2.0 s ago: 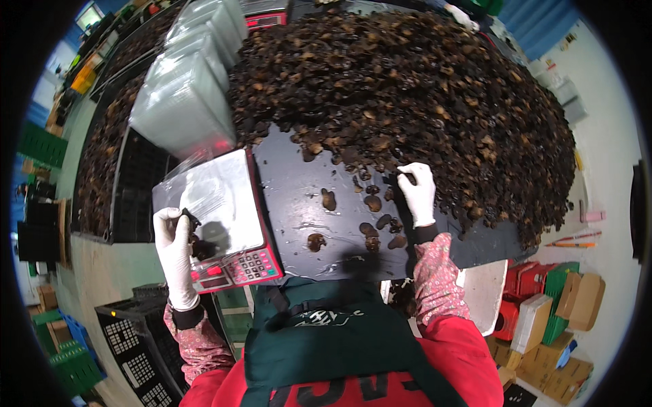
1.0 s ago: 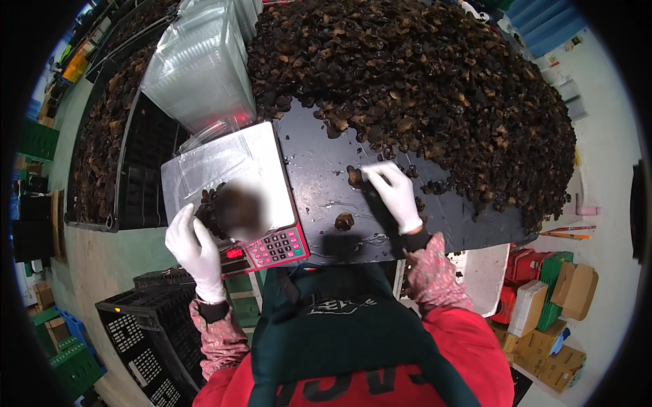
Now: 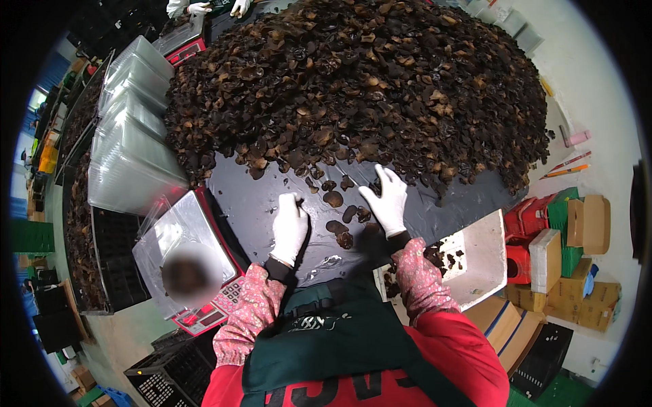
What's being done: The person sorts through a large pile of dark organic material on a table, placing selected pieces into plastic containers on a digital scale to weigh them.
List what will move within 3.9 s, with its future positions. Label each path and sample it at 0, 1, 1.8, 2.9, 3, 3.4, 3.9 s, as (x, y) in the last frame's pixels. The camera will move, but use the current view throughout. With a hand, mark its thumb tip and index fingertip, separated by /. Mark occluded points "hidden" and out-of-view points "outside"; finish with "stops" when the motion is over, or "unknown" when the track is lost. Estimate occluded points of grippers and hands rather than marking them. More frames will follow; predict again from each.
clear plastic clamshell container: (181, 267) (181, 267) (181, 267) (182, 267) (184, 271) (194, 260) (194, 260)
left hand: (298, 207)/(297, 196) (336, 236)/(340, 219) (339, 234)/(338, 225) (189, 294)/(159, 281) (189, 295)/(161, 281) (214, 295)/(169, 277) (208, 291)/(169, 274)
right hand: (361, 191)/(378, 168) (390, 211)/(389, 202) (356, 221)/(355, 212) (183, 283)/(169, 271) (179, 278)/(168, 270) (204, 242)/(182, 234) (198, 253)/(188, 236)

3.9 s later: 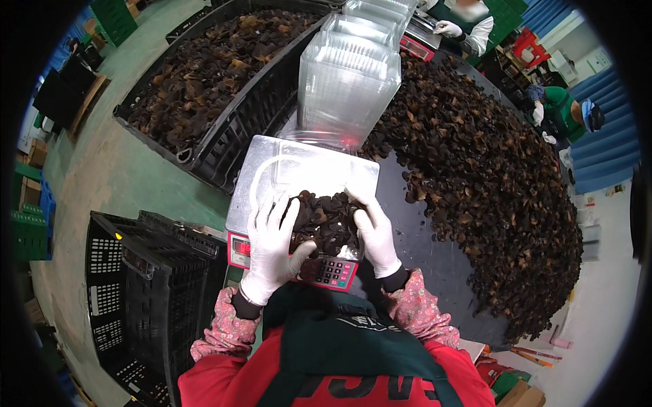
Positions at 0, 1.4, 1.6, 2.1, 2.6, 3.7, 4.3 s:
clear plastic clamshell container: (324, 212) (317, 208) (317, 208) (313, 209) (313, 212) (308, 211) (308, 211)
left hand: (310, 248)/(296, 201) (254, 239)/(231, 210) (200, 244)/(198, 229) (255, 225)/(256, 209) (295, 223)/(287, 203) (324, 286)/(327, 279) (257, 270)/(267, 262)
right hand: (349, 215)/(348, 192) (404, 195)/(396, 183) (421, 205)/(410, 200) (346, 208)/(354, 184) (333, 210)/(340, 188) (440, 241)/(446, 232) (331, 206)/(335, 186)

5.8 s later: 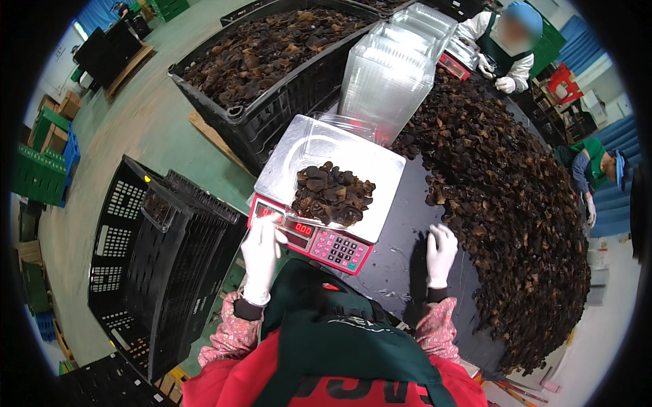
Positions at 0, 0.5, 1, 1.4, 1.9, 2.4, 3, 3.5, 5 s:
clear plastic clamshell container: (333, 188) (330, 184) (335, 186) (344, 187) (346, 189) (343, 189) (337, 212) (338, 191) hidden
left hand: (273, 225)/(279, 215) (292, 209)/(293, 195) (283, 190)/(301, 212) (300, 202)/(311, 208) (305, 208)/(307, 193) (300, 207)/(300, 190) (245, 239)/(254, 233) (315, 235)/(320, 225) (314, 75)/(332, 67)
right hand: (431, 235)/(434, 228) (393, 135)/(378, 137) (380, 200)/(377, 194) (383, 208)/(376, 204) (381, 216)/(380, 205) (376, 215)/(376, 207) unknown

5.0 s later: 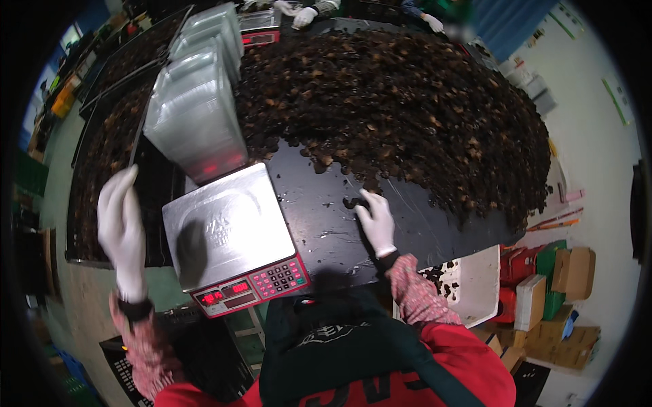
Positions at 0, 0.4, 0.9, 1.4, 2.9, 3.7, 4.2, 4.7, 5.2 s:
clear plastic clamshell container: (188, 90) (184, 100) (124, 114) (218, 245) stops
left hand: (126, 191)/(130, 171) (169, 116)/(166, 112) (98, 167)/(94, 161) (233, 294)/(234, 285) (323, 232)/(315, 218) (325, 231)/(310, 204) (347, 230)/(346, 217) (331, 215)/(318, 190) (340, 219)/(338, 206)
right hand: (359, 207)/(364, 192) (377, 219)/(376, 213) (393, 188)/(394, 184) (376, 191)/(381, 189) (377, 198)/(373, 190) (325, 206)/(324, 190) (375, 225)/(375, 208) (326, 174)/(332, 151) (378, 159)/(377, 161)

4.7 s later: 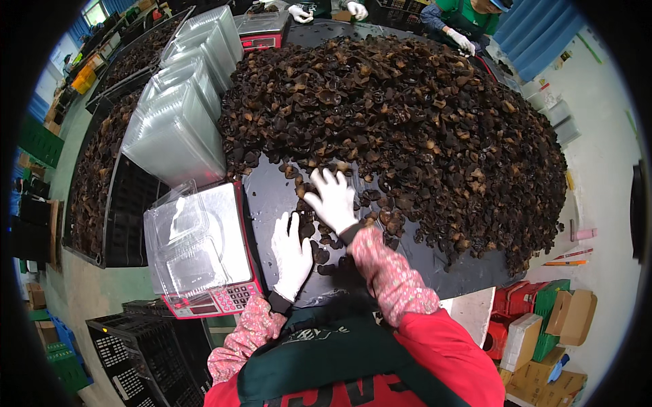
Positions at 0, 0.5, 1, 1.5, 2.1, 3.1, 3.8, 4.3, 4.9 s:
handful of dark wood ear mushrooms: hidden hidden hidden hidden hidden hidden hidden (331, 248) (350, 228)
left hand: (305, 241)/(293, 214) (316, 245)/(316, 231) (316, 245)/(313, 227) (355, 232)/(360, 221) (338, 236)/(336, 228) (308, 259)/(299, 235) (303, 247)/(295, 230) (288, 256)/(290, 234) (296, 248)/(296, 236)
right hand: (308, 196)/(317, 172) (367, 184)/(368, 186) (359, 181)/(363, 182) (467, 310)/(467, 313) (396, 219)/(404, 211) (383, 247)/(392, 238) (380, 243)/(383, 233) (326, 260)/(322, 220) (353, 224)/(356, 214)

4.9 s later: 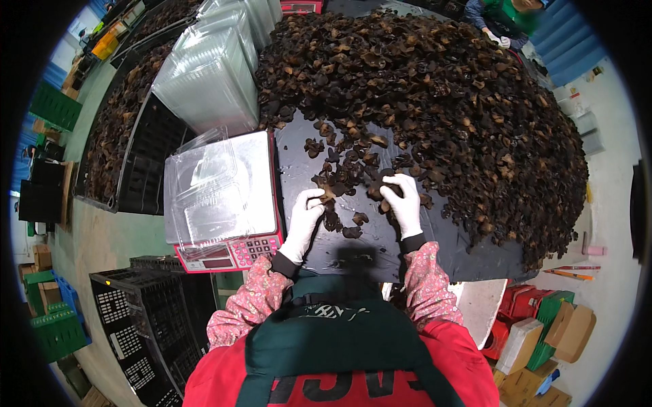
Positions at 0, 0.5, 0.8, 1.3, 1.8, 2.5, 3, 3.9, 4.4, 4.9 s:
handful of dark wood ear mushrooms: (380, 192) (393, 184) (281, 184) (202, 213) (209, 207) stops
tan mushroom piece: (327, 193) (334, 190) (205, 214) (167, 221) (349, 242) hidden hidden hidden hidden hidden
left hand: (322, 207)/(324, 195) (330, 193)/(328, 190) (199, 220)/(198, 213) (162, 229)/(163, 218) (317, 249)/(324, 240) (326, 228)/(324, 215) (258, 226)/(264, 219) (201, 215)/(185, 194) (172, 228)/(169, 214) (183, 232)/(170, 215)
right hand: (383, 190)/(387, 180) (396, 171)/(397, 163) (279, 174)/(276, 164) (207, 233)/(193, 214) (346, 250)/(345, 232) (352, 237)/(356, 209) (358, 183)/(355, 168) (340, 173)/(343, 173) (310, 202)/(315, 169) (326, 170)/(330, 165)

